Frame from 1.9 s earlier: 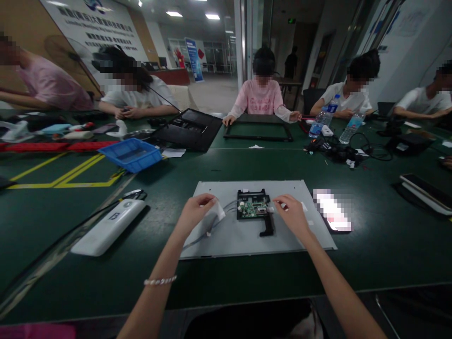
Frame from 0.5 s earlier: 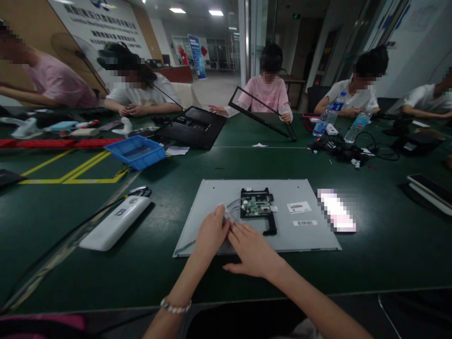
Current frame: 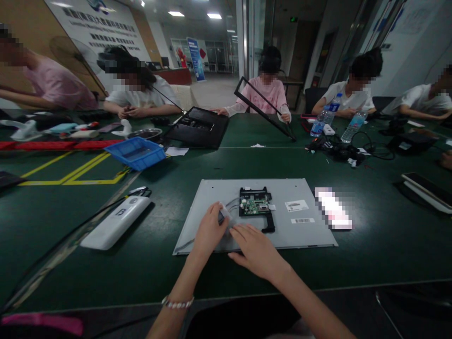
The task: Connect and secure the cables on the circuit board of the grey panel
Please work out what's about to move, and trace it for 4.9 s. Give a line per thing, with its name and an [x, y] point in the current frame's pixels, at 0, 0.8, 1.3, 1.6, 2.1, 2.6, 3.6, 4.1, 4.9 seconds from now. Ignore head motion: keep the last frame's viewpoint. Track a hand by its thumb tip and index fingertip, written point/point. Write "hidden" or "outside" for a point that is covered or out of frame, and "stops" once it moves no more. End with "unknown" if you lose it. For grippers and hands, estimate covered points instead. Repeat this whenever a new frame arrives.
white tape strip: [226, 214] [221, 207] [222, 205] [222, 206] [223, 207] [224, 208] stops
left hand: [225, 216]/[225, 206] [225, 216]/[226, 219] [224, 216]/[225, 218] [229, 218]/[227, 217] [215, 202]/[220, 199] [218, 204]/[223, 201] [221, 212]/[225, 206] [221, 211]/[225, 212] [221, 212]/[225, 210]
right hand: [232, 254]/[229, 232] [281, 237]/[273, 226] [285, 230]/[277, 222] [286, 231]/[278, 223] [248, 228]/[235, 215] [232, 222]/[229, 223] [231, 227]/[230, 226] [230, 226]/[225, 222] [230, 227]/[228, 227]

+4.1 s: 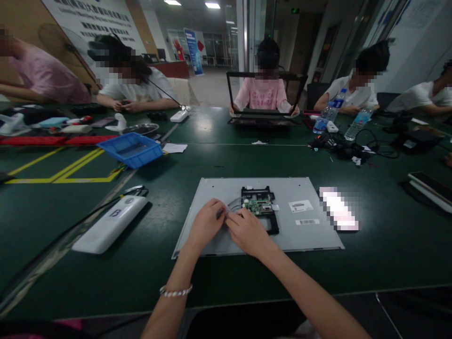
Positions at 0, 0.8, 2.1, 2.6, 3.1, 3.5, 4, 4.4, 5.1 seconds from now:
left hand: [223, 213]/[226, 213] [222, 213]/[227, 211] [227, 214]/[229, 207] [230, 213]/[232, 206] [229, 215]/[228, 202] [228, 214]/[230, 206] [228, 217]/[232, 207] [228, 218]/[229, 205] [233, 226]/[237, 216]
right hand: [232, 228]/[227, 224] [232, 229]/[230, 229] [229, 233]/[228, 229] [224, 254]/[227, 229] [223, 266]/[227, 228] [229, 248]/[229, 231] [226, 259]/[227, 233] [230, 261]/[229, 235] [280, 209]/[276, 203]

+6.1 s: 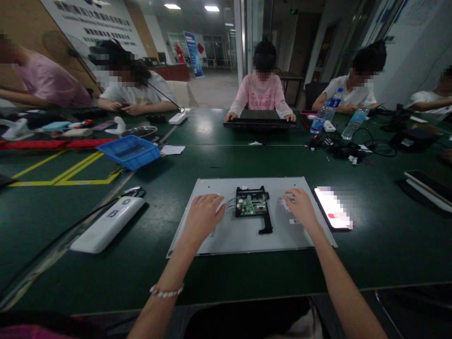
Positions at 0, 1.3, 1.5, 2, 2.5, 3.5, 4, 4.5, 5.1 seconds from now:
left hand: [225, 205]/[225, 201] [263, 189]/[268, 188] [267, 190]/[272, 188] [233, 190]/[237, 189] [232, 192]/[236, 192] [240, 216]/[241, 185] stops
right hand: [288, 198]/[285, 194] [289, 195]/[285, 190] [290, 196]/[285, 190] [261, 196]/[258, 193] [261, 192]/[260, 196] [285, 198]/[281, 193] [287, 191]/[284, 192] [288, 196]/[281, 193] [285, 196]/[281, 194]

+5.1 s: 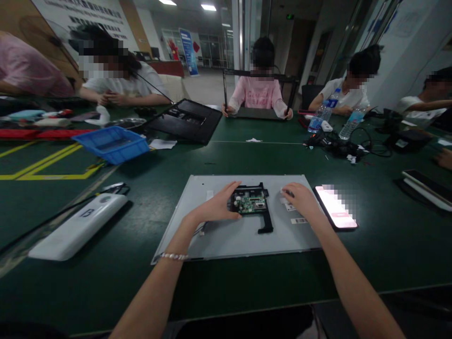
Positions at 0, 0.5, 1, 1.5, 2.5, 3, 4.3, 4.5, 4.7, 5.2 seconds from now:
right hand: [285, 194]/[281, 192] [289, 190]/[284, 188] [286, 194]/[281, 190] [284, 194]/[282, 190] [286, 191]/[282, 188] [283, 195]/[280, 191] [288, 190]/[283, 188] [287, 197]/[283, 192] [287, 198]/[282, 194] [296, 192]/[291, 189]

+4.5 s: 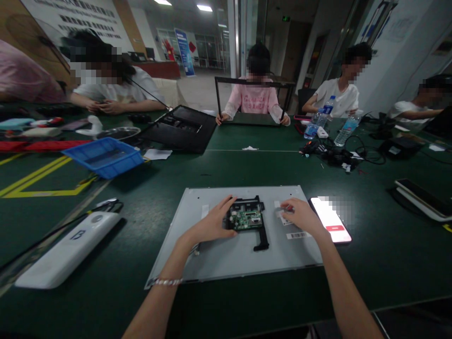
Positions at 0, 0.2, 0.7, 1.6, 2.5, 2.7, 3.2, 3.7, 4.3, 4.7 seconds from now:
right hand: [284, 213]/[281, 207] [284, 214]/[279, 209] [293, 206]/[288, 203] [276, 207]/[273, 207] [292, 205]/[286, 203] [287, 211]/[287, 204] [290, 206]/[285, 202] [275, 208]/[273, 205] [280, 203]/[274, 199] [278, 206]/[273, 203]

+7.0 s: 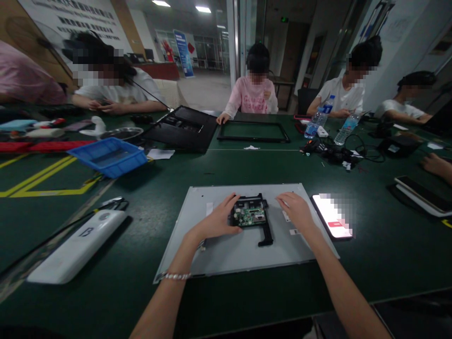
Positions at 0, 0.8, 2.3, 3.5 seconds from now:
left hand: [239, 230]/[240, 195] [238, 233]/[239, 197] [238, 232]/[240, 196] [258, 225]/[266, 207]
right hand: [280, 201]/[276, 200] [255, 200]/[253, 201] [255, 199]/[252, 200] [288, 206]/[284, 203]

